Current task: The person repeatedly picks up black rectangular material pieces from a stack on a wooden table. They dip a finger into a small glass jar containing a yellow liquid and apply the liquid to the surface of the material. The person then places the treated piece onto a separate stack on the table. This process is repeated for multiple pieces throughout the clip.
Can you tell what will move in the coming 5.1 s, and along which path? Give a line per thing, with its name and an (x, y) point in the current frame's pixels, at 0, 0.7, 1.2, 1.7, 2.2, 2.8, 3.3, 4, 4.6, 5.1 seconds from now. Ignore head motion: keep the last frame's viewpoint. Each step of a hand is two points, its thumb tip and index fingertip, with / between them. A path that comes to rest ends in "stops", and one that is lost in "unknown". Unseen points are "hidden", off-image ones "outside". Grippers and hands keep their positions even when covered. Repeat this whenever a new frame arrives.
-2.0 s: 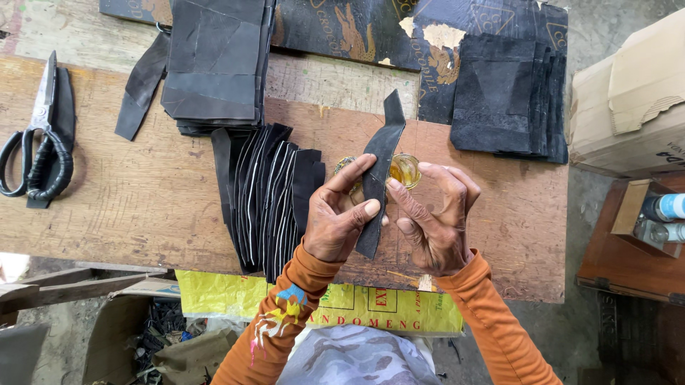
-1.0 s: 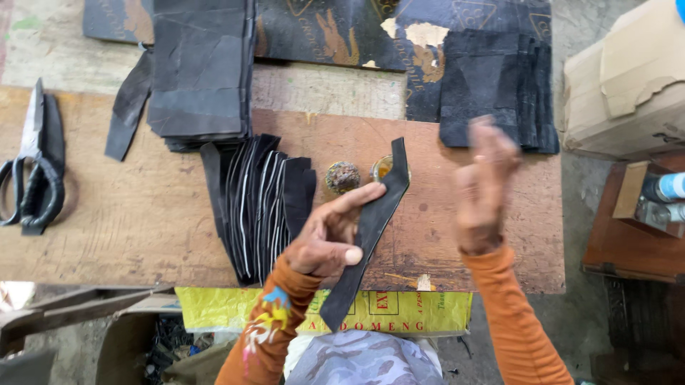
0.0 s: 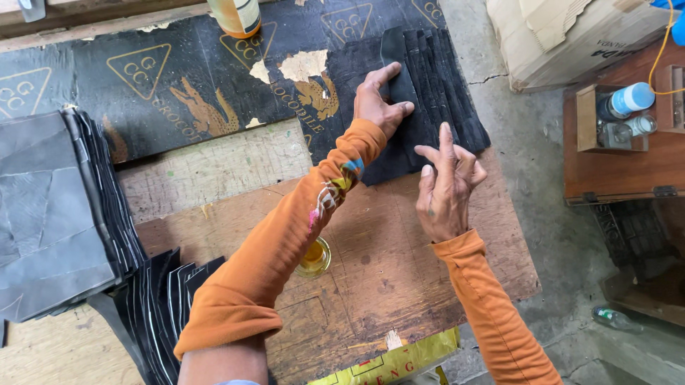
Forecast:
narrow black leather strip: (399, 71) (402, 79) (382, 99) stops
wide black leather panel: (37, 209) (37, 209) (37, 209) (51, 231) (64, 208) (150, 335) (267, 300) (287, 343) (325, 356) (319, 349)
left hand: (408, 105)/(397, 64) (390, 96)/(397, 60) (178, 212)/(140, 164) (99, 344)/(58, 341) (78, 303)/(72, 275) outside (249, 354)/(233, 321) outside/(222, 351) outside/(279, 358) outside/(257, 340)
right hand: (426, 166)/(447, 125) (429, 171)/(443, 131) (385, 238)/(366, 231) (329, 299)/(303, 303) (333, 296)/(309, 301) (338, 303)/(315, 305) (322, 305)/(313, 301) (317, 344)/(320, 328) (333, 361)/(325, 308) (328, 360)/(317, 317)

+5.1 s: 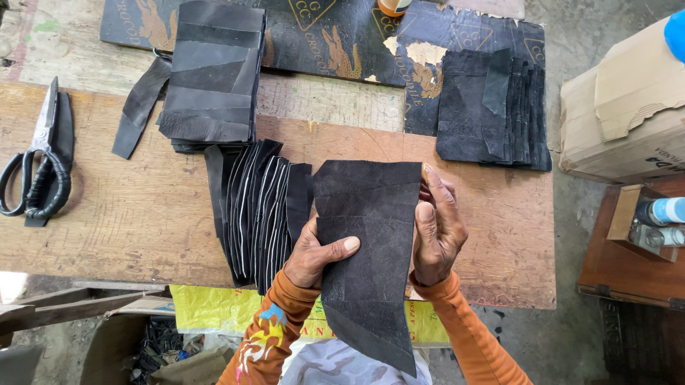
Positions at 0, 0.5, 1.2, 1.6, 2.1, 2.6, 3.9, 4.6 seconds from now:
wide black leather panel: (367, 255) (364, 235) (374, 215) (365, 200) (343, 187) (306, 208) (348, 193) (335, 172)
left hand: (354, 243)/(349, 197) (349, 227)/(351, 198) (359, 216)/(360, 185) (353, 203)/(353, 177) (334, 194)/(331, 163) (291, 225)/(290, 190) (339, 218)/(339, 183) (328, 201)/(321, 161)
right hand: (425, 207)/(428, 174) (418, 209)/(419, 175) (429, 197)/(430, 152) (421, 216)/(415, 175) (449, 212)/(418, 206) (419, 199)/(389, 185) (403, 205)/(400, 169) (402, 235)/(392, 189)

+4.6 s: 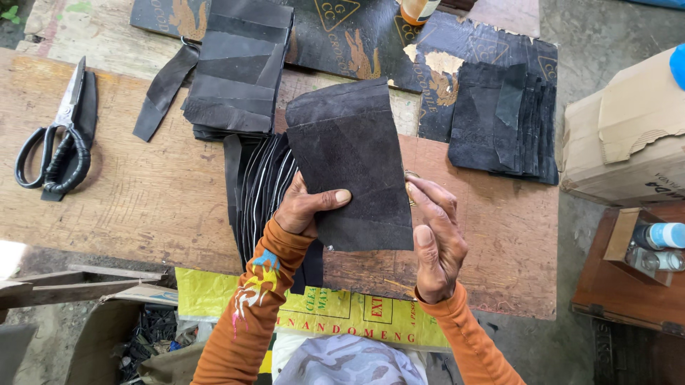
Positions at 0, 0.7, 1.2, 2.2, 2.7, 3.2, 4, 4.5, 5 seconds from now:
left hand: (343, 195)/(338, 155) (342, 203)/(341, 166) (339, 197)/(337, 159) (343, 212)/(343, 171) stops
right hand: (419, 228)/(410, 184) (411, 241)/(410, 174) (410, 248)/(405, 197) (406, 203)/(415, 190) (421, 242)/(419, 211) (402, 251)/(409, 220) (397, 255)/(413, 234) (395, 263)/(410, 245) (397, 257)/(406, 223)

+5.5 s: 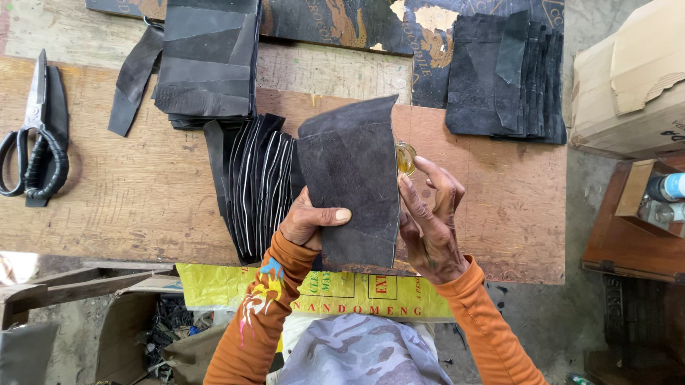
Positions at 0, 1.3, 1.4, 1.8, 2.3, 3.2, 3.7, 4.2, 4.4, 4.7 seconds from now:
wide black leather panel: (351, 184) (359, 203) (357, 206) (363, 210) (363, 200) (378, 190) (476, 9) (497, 54) (497, 54) (490, 62)
left hand: (343, 215)/(352, 172) (351, 211)/(361, 181) (350, 215)/(362, 183) (352, 220)/(363, 190) (343, 226)/(363, 198) (364, 204)/(374, 171) (431, 31)/outside (477, 63)/(480, 40) (478, 63)/(479, 38) (473, 71)/(475, 45)
right hand: (401, 209)/(400, 177) (413, 231)/(398, 218) (422, 214)/(407, 192) (432, 203)/(422, 177) (451, 170)/(456, 139) (461, 202)/(457, 181) (520, 173)/(553, 140) (538, 141)/(586, 104) (529, 139)/(573, 96) (524, 139)/(567, 98)

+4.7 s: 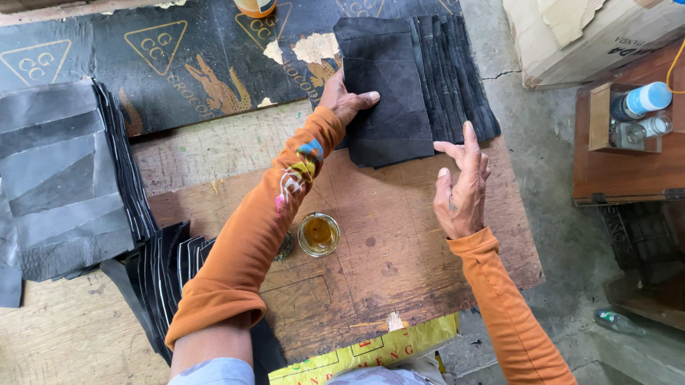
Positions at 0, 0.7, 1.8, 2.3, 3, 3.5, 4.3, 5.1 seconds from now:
wide black leather panel: (385, 91) (387, 97) (351, 141) stops
narrow black leather strip: (264, 342) hidden (191, 334) (204, 346) (231, 313) (271, 357) outside outside
left hand: (376, 96)/(369, 65) (381, 93)/(356, 65) (181, 290)/(154, 287) (216, 355)/(217, 351) (233, 263)/(221, 261) (275, 345)/(259, 304) outside/(287, 303) (297, 374)/(277, 295)
right hand: (446, 172)/(471, 124) (428, 164)/(424, 99) (351, 268)/(311, 255) (349, 259)/(324, 249) (343, 270)/(321, 273) (342, 273)/(322, 271) (315, 327)/(301, 286) (319, 348)/(301, 313)

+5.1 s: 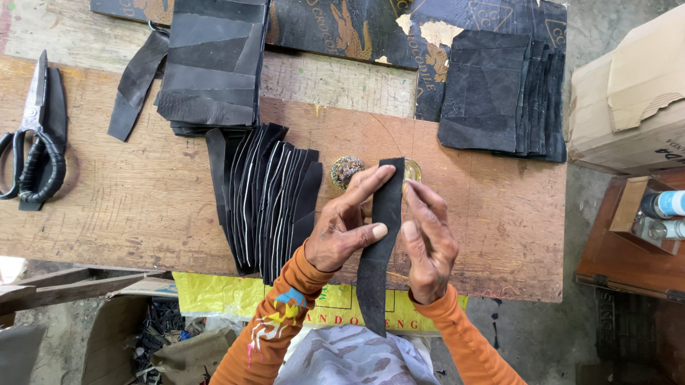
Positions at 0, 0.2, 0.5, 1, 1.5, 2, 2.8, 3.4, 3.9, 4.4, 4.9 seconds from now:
narrow black leather strip: (378, 244) (378, 243) (378, 237) (378, 237) (377, 229) (377, 221) (369, 212) (386, 207) (387, 209) (384, 200) (376, 186)
left hand: (385, 236)/(391, 171) (385, 235)/(392, 170) (384, 230)/(389, 165) (384, 232)/(390, 166) (383, 221)/(382, 156) (379, 205)/(376, 148) (372, 218)/(373, 172) (389, 218)/(387, 160) (391, 221)/(392, 164) (387, 209)/(386, 152) (376, 196)/(372, 168)
right hand: (410, 223)/(409, 188) (410, 224)/(408, 188) (406, 232)/(403, 206) (403, 208)/(449, 162) (403, 226)/(400, 199) (435, 222)/(411, 217) (404, 191)/(408, 182) (412, 220)/(411, 178) (410, 213)/(415, 167) (406, 231)/(404, 189) (417, 199)/(417, 188)

